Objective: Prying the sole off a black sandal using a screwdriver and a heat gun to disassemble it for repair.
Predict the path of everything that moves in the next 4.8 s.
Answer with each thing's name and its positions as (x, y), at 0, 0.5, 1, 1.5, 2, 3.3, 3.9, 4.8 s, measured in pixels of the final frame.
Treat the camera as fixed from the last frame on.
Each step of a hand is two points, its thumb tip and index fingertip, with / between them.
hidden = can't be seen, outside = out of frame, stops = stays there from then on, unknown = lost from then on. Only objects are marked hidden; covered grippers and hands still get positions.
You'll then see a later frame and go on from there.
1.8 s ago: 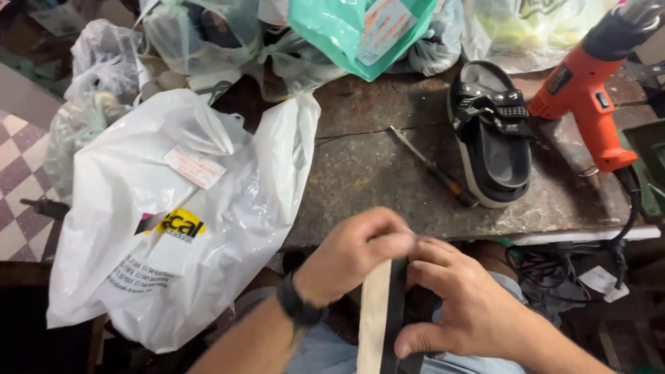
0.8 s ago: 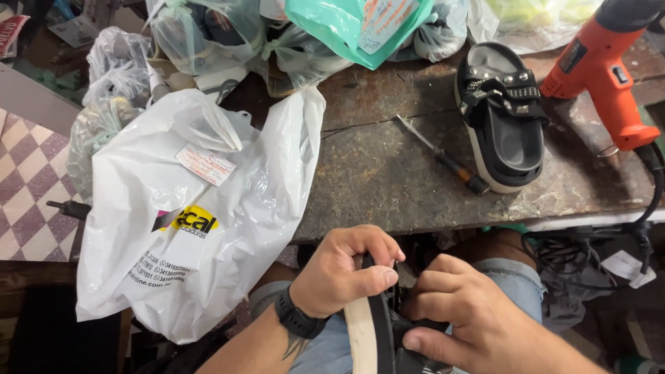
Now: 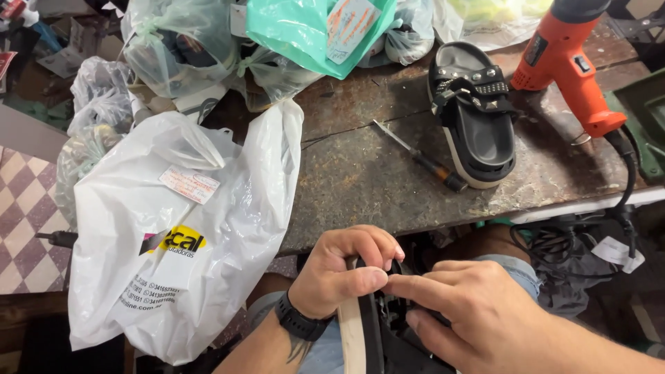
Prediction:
black platform sandal with cream sole: (382, 332) (388, 330) (379, 320) (368, 297) (358, 297) (372, 331) (370, 330) (374, 336)
left hand: (387, 274)/(373, 281) (394, 266)/(386, 273) (392, 254)/(384, 265) (387, 243)/(383, 262) (375, 242)/(366, 267) (383, 245)/(376, 270) (370, 231)/(373, 267) (374, 241)/(372, 270)
right hand: (410, 318)/(382, 285) (399, 302)/(380, 302) (397, 301)/(395, 305) (397, 295)/(386, 296) (378, 303)/(392, 304) (383, 327)/(398, 326) (390, 321)/(383, 301) (384, 311)/(411, 326)

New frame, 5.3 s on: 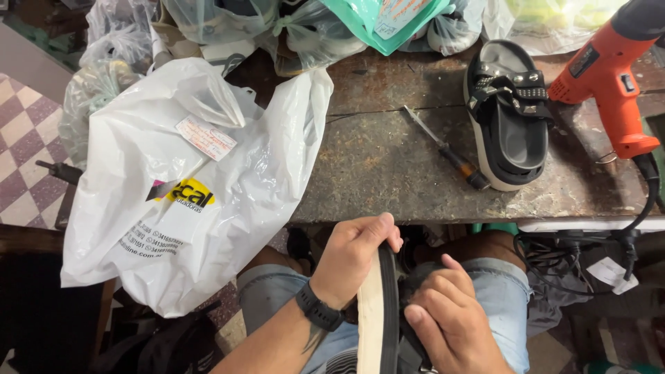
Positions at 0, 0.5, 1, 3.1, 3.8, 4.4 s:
black platform sandal with cream sole: (389, 320) (388, 308) (385, 308) (388, 246) (367, 317) (380, 322)
left hand: (388, 215)/(395, 252) (405, 205)/(408, 249) (386, 202)/(396, 245) (386, 195)/(387, 231) (381, 213)/(374, 243) (406, 246)/(392, 250)
right hand: (412, 307)/(414, 320) (388, 324)/(402, 279) (405, 312)/(400, 270) (422, 245)/(411, 239) (409, 306)/(375, 271) (415, 301)/(396, 271)

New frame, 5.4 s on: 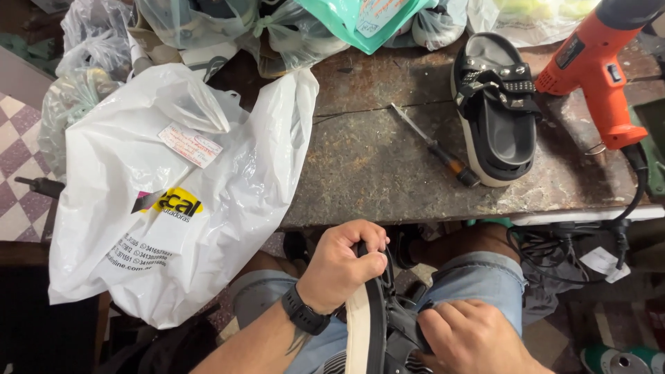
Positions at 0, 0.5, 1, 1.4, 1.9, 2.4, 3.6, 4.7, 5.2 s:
black platform sandal with cream sole: (382, 327) (370, 325) (376, 320) (382, 324) (389, 325) (382, 330) (360, 315) (372, 342) (377, 370)
left hand: (383, 259)/(369, 259) (388, 236)/(382, 246) (378, 216)/(380, 251) (388, 211)/(389, 251) (405, 212)/(403, 255) (406, 219)/(397, 262) (355, 204)/(358, 243) (394, 285)/(398, 293) (381, 322)/(366, 338)
right hand: (413, 346)/(438, 334) (431, 341)/(411, 281) (423, 360)/(405, 293) (444, 350)/(423, 291) (419, 301)/(418, 258) (388, 323)/(421, 320) (391, 349)/(376, 317) (394, 349)/(398, 344) (403, 363)/(414, 364)

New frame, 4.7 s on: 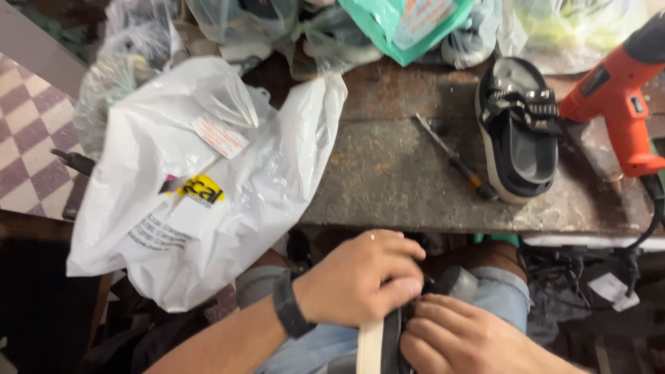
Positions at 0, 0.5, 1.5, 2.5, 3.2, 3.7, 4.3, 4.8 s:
black platform sandal with cream sole: (389, 338) (388, 368) (392, 269) (402, 232) (393, 235) (368, 202) (359, 157) (371, 155)
left hand: (414, 284)/(416, 292) (396, 321)/(379, 335) (413, 248)/(413, 220) (388, 268)/(392, 267) (372, 261)/(383, 261) (344, 254)/(349, 180) (335, 184)/(343, 136) (356, 146)/(343, 135)
right hand: (411, 346)/(414, 342) (414, 363)/(423, 366) (407, 304)/(402, 298) (420, 252)/(447, 187) (414, 237)/(415, 222) (372, 206)/(384, 183) (350, 184)/(374, 184) (359, 181)/(383, 188)

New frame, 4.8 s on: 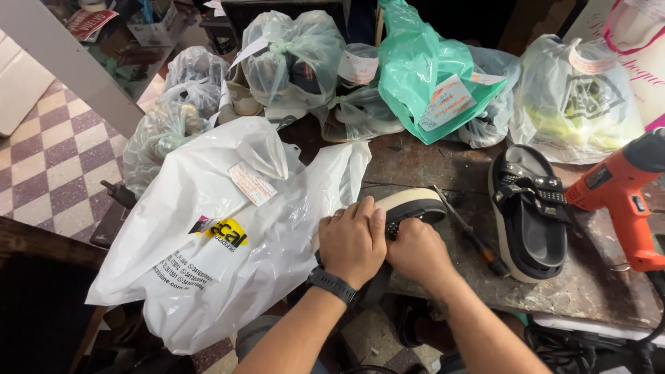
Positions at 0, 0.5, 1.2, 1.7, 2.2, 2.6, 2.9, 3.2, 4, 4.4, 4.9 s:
black platform sandal with cream sole: (393, 220) (387, 215) (405, 220) (415, 248) (411, 249) (414, 246) (415, 248) (396, 234) (394, 219) (395, 220) (424, 238)
left hand: (382, 212)/(368, 199) (379, 179)/(361, 203) (399, 212)/(399, 175) (407, 239)/(403, 210) (398, 244)/(402, 207) (402, 231)/(395, 197) (410, 227)/(407, 191) (398, 191)/(378, 179) (398, 155)/(375, 183) (392, 154)/(377, 185) (419, 235)/(414, 203)
right hand: (379, 243)/(400, 252) (383, 232)/(415, 236) (396, 248)/(416, 253) (407, 231)/(440, 214) (414, 239)/(436, 237) (420, 238)/(432, 243) (417, 236)/(428, 240) (399, 208)/(410, 222) (413, 217)/(432, 232) (420, 220)/(444, 238) (434, 234)/(432, 233)

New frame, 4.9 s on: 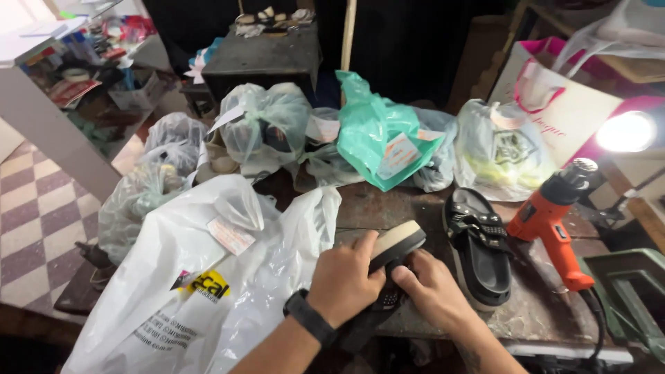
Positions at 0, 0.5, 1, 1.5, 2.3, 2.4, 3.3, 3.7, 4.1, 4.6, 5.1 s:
black platform sandal with cream sole: (387, 272) (391, 279) (378, 289) outside outside outside (379, 334) (357, 307) (361, 325) (372, 350) outside
left hand: (382, 270)/(375, 241) (380, 282)/(369, 241) (360, 327)/(396, 243) outside/(387, 326) outside/(392, 333) (373, 367)/(391, 319) outside (349, 348)/(324, 320) outside/(343, 360) outside/(345, 373) outside
right hand: (393, 267)/(394, 267) (400, 276)/(422, 279) (377, 313)/(403, 312) outside outside (380, 371)/outside (445, 304)/(428, 272) (405, 273)/(399, 241) (380, 350)/(370, 294) outside/(374, 350) outside

